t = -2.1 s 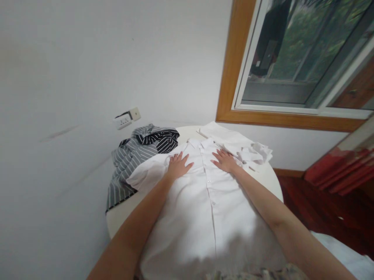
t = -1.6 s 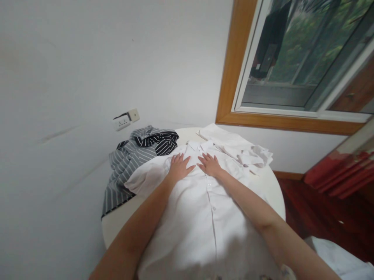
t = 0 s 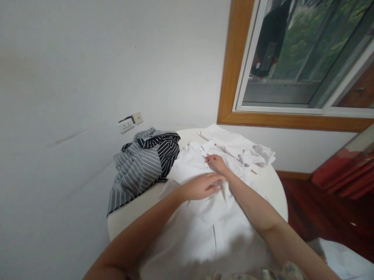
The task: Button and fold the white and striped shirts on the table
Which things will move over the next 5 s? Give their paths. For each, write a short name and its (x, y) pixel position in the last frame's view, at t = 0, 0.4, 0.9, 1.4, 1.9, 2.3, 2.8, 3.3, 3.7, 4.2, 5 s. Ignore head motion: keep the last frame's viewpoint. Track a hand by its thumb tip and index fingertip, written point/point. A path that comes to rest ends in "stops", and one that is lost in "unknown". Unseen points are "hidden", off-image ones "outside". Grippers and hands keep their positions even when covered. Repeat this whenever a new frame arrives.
left hand: (219, 185)/(227, 180) (183, 160)/(189, 155) (177, 163)/(177, 169) (169, 159)/(167, 165) (180, 153)/(183, 155) (184, 156)/(188, 157) (179, 138)/(178, 139) (182, 150)/(181, 150) (179, 141)/(179, 141) (176, 139)/(174, 138) (170, 173)/(166, 169)
right hand: (208, 155)/(206, 162) (202, 160)/(204, 165) (199, 162)/(200, 168) (212, 171)/(216, 175) (208, 181)/(215, 183) (210, 180)/(215, 182) (216, 172)/(217, 169) (216, 172)/(215, 166) (217, 174)/(213, 165) (222, 173)/(215, 172) (205, 191)/(202, 181)

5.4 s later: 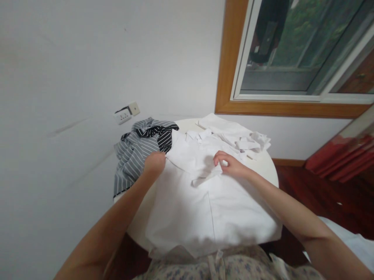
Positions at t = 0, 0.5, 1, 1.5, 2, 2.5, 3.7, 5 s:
left hand: (163, 157)/(163, 158) (170, 155)/(174, 153) (187, 150)/(182, 142) (195, 153)/(193, 146) (195, 158)/(193, 151) (195, 158)/(193, 151) unknown
right hand: (217, 167)/(217, 167) (243, 172)/(237, 175) (217, 186)/(212, 172) (233, 149)/(228, 148) (222, 134)/(222, 135) (220, 122)/(222, 125) (233, 131)/(231, 129) (254, 131)/(253, 134)

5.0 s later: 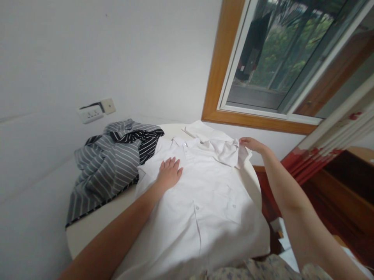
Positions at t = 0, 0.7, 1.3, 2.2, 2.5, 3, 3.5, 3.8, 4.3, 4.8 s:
left hand: (181, 168)/(179, 161) (181, 168)/(180, 160) (195, 167)/(193, 172) (198, 183)/(195, 182) (193, 181)/(190, 185) (180, 195)/(179, 196) unknown
right hand: (240, 143)/(239, 146) (226, 151)/(220, 147) (219, 147)/(212, 146) (222, 136)/(221, 136) (220, 135)/(218, 135) (220, 136)/(219, 136) (231, 159)/(224, 151) (229, 162)/(224, 155) (229, 153)/(224, 153) (212, 134)/(213, 134)

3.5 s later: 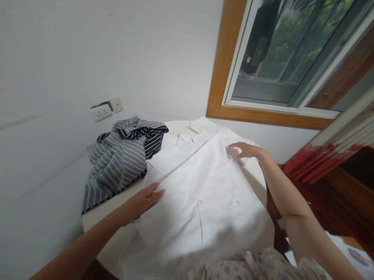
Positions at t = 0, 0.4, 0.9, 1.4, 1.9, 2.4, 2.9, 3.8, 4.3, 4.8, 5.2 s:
white button-up shirt: (198, 201) (198, 199) (198, 198) (197, 199) (197, 196) (196, 196) (198, 196) (200, 214) stops
right hand: (236, 155)/(228, 147) (234, 158)/(228, 151) (233, 149)/(229, 148) (216, 130)/(217, 130) (207, 131)/(210, 133) (208, 136)/(208, 137) (215, 137)/(215, 138) (221, 205)/(214, 201) (224, 156)/(223, 150) (200, 171)/(197, 165) (223, 168)/(222, 160)

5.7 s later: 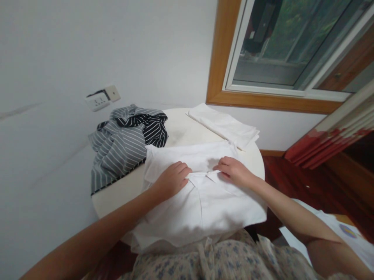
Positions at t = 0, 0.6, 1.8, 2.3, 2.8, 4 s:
white button-up shirt: (199, 194) (198, 194) (201, 177) (202, 157) stops
left hand: (188, 178)/(190, 176) (188, 175)/(195, 167) (164, 135)/(163, 132) (179, 145)/(181, 145) (159, 185)/(165, 180) (231, 188)/(231, 184)
right hand: (220, 173)/(212, 170) (210, 170)/(203, 163) (228, 132)/(228, 128) (220, 139)/(216, 135) (226, 183)/(219, 179) (248, 170)/(241, 166)

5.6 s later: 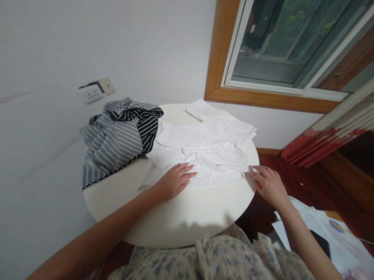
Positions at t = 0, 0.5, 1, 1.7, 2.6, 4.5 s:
white button-up shirt: (198, 153) (196, 153) (196, 153) (198, 153) (197, 153) (199, 133)
left hand: (187, 182)/(197, 175) (187, 182)/(197, 174) (187, 182)/(197, 175) (193, 179)/(196, 177) (195, 190)/(201, 178) (164, 122)/(161, 121)
right hand: (257, 179)/(251, 176) (241, 175)/(240, 170) (236, 177)/(229, 169) (208, 177)/(205, 171) (207, 170)/(204, 168) unknown

